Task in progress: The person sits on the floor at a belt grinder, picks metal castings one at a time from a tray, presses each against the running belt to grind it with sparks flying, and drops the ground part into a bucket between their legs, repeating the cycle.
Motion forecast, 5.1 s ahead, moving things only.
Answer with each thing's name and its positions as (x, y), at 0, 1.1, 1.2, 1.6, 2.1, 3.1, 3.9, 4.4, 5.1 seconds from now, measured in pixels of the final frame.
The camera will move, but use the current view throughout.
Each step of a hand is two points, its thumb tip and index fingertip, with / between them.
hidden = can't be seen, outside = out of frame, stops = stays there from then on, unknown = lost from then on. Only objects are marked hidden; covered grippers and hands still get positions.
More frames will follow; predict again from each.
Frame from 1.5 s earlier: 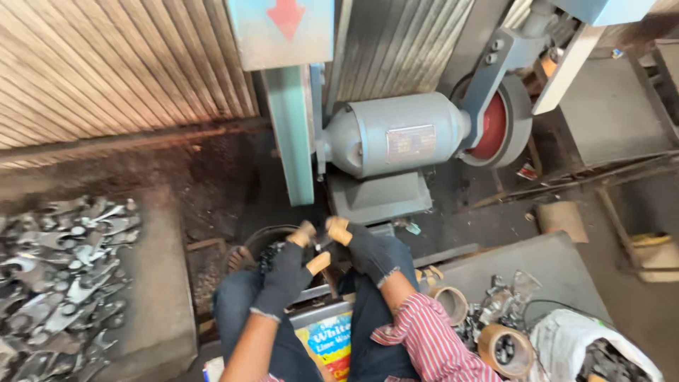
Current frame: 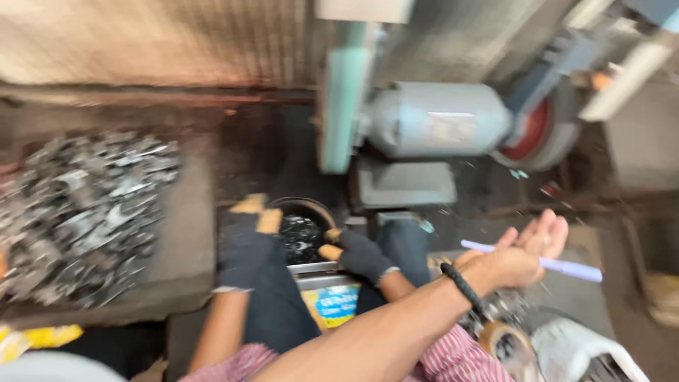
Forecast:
forked metal casting: hidden hidden hidden hidden (198, 244) (333, 183) (342, 220) (333, 183) (330, 206)
left hand: (511, 238)/(538, 221) (190, 246)/(185, 242) (198, 249)/(195, 240) (198, 253)/(193, 246) (221, 234)/(208, 225) (330, 186)/(335, 188) (344, 225)/(335, 205) (328, 186)/(326, 185) (318, 215)/(304, 198)
right hand: (340, 238)/(334, 216) (316, 268)/(319, 249) (316, 269)/(319, 250) (314, 268)/(318, 251) (308, 266)/(310, 243) (337, 185)/(331, 190) (353, 209)/(347, 210) (336, 180)/(330, 181) (342, 207)/(349, 197)

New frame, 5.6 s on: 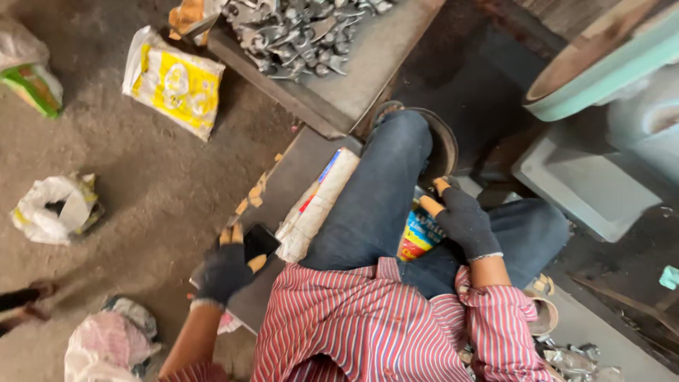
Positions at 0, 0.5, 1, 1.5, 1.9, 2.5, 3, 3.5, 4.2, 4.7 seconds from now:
black smartphone: (258, 244) (325, 174) (545, 373) outside outside hidden hidden hidden hidden hidden
forked metal casting: hidden hidden hidden hidden hidden (381, 0) (466, 180) (519, 131) (503, 171) (522, 143)
left hand: (262, 250)/(238, 220) (361, 189)/(355, 149) (504, 318)/(526, 285) (429, 249)/(432, 236) (433, 146)/(437, 133) (381, 9)/(376, 14) (454, 185)/(455, 177) (512, 131)/(508, 128) (505, 164)/(512, 151) (511, 144)/(502, 154)
right hand: (421, 199)/(432, 181) (415, 255)/(446, 216) (503, 359)/outside outside (500, 339)/(552, 355) (453, 218)/(483, 202) (472, 193)/(478, 179) (535, 128)/(525, 125) (518, 170)/(500, 181) (531, 148)/(517, 145)

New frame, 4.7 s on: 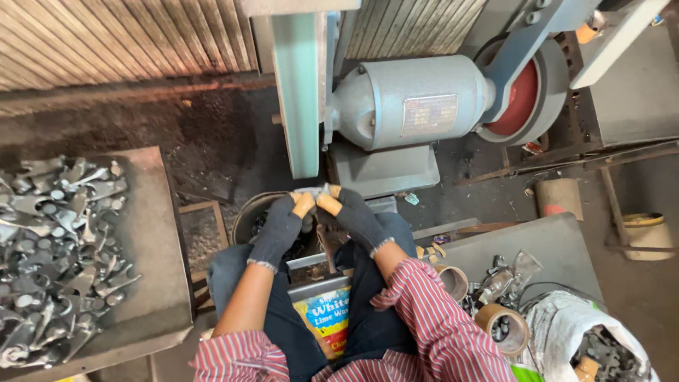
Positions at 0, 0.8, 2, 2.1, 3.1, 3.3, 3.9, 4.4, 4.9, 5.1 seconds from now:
forked metal casting: (313, 192) (312, 215) hidden hidden hidden hidden hidden hidden hidden hidden
forked metal casting: hidden hidden hidden hidden hidden hidden (254, 236) (306, 187) (328, 186) (320, 226)
left hand: (308, 198)/(312, 206) (193, 241)/(196, 232) (313, 188)/(308, 193) (320, 187)/(316, 191) (324, 184)/(320, 182) (308, 203)/(302, 194) (229, 253)/(222, 244) (306, 198)/(310, 203) (326, 197)/(326, 192) (322, 229)/(319, 213)
right hand: (319, 195)/(311, 197) (319, 216)/(320, 206) (318, 181)/(311, 185) (326, 182)/(319, 183) (327, 183)/(323, 185) (328, 195)/(333, 187) (281, 255)/(280, 236) (312, 194)/(305, 196) (337, 189)/(337, 181) (333, 207)/(328, 208)

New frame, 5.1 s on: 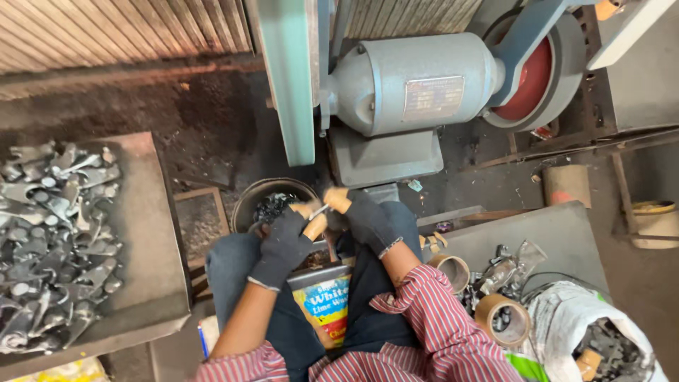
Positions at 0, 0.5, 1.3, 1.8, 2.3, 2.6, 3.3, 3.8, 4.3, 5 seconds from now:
forked metal casting: (319, 211) (312, 170) hidden hidden hidden hidden hidden hidden hidden hidden
forked metal casting: hidden hidden (94, 245) (319, 238) (306, 173) (329, 167) (308, 168) (317, 185) hidden hidden
forked metal casting: hidden hidden hidden hidden hidden hidden hidden hidden (190, 188) (307, 172)
left hand: (321, 214)/(318, 198) (311, 171)/(309, 171) (140, 245)/(112, 228) (319, 252)/(320, 233) (304, 173)/(304, 175) (328, 173)/(328, 174) (307, 169)/(307, 171) (283, 198)/(274, 185) (197, 196)/(176, 184) (305, 174)/(302, 174)
right hand: (332, 192)/(328, 193) (316, 167)/(310, 166) (289, 256)/(290, 235) (329, 224)/(320, 229) (308, 165)/(302, 169) (335, 169)/(330, 166) (311, 165)/(307, 164) (332, 185)/(337, 174) (282, 227)/(285, 207) (311, 169)/(306, 168)

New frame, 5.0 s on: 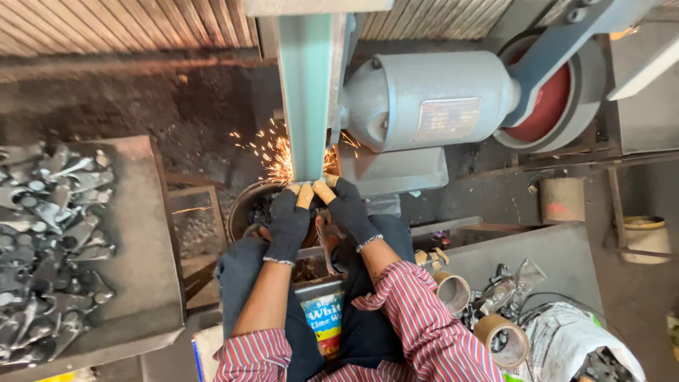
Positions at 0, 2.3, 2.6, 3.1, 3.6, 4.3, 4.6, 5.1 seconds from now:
forked metal casting: (311, 183) hidden (316, 242) (311, 178) (323, 206) (317, 179) (329, 175) hidden
left hand: (309, 185)/(306, 184) (281, 258)/(284, 244) (322, 251)/(321, 245) (309, 180)/(307, 177) (327, 221)/(319, 200) (314, 180)/(309, 184) (329, 186)/(329, 179) (128, 282)/(130, 265)
right hand: (315, 180)/(310, 178) (297, 198)/(297, 177) (335, 261)/(329, 235) (313, 173)/(307, 180) (339, 202)/(335, 192) (319, 178)/(312, 180) (333, 182)/(328, 181) (281, 269)/(280, 241)

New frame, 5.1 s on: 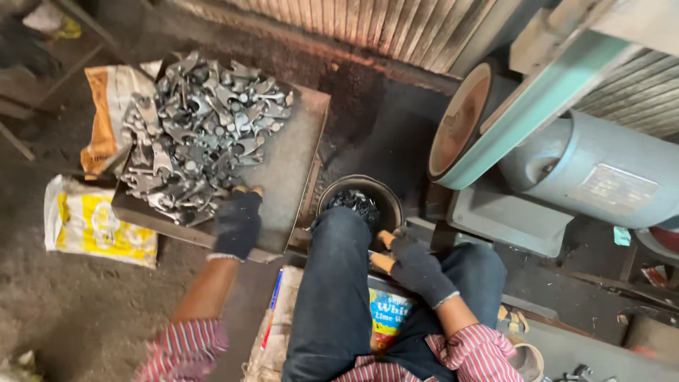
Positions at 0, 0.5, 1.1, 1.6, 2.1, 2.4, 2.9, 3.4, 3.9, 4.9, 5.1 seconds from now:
forked metal casting: (236, 188) (424, 250) (431, 192) (440, 220) (432, 192) (444, 199) (418, 229) hidden hidden hidden hidden
forked metal casting: hidden hidden hidden hidden hidden hidden hidden (378, 216) (438, 206) (451, 199) (436, 225)
left hand: (255, 203)/(261, 192) (419, 261)/(424, 252) (430, 195)/(426, 191) (436, 237)/(431, 201) (430, 194)/(423, 190) (441, 200)/(434, 198) (303, 178)/(294, 174) (360, 220)/(355, 205) (431, 211)/(430, 217) (450, 205)/(445, 206) (434, 244)/(431, 217)
right hand: (377, 256)/(384, 232) (437, 261)/(427, 244) (439, 196)/(432, 197) (458, 223)/(454, 213) (440, 195)/(433, 191) (452, 198)/(443, 195) (426, 233)/(427, 226) (388, 248)/(397, 225) (441, 221)/(442, 206) (464, 205)/(455, 201) (455, 223)/(444, 217)

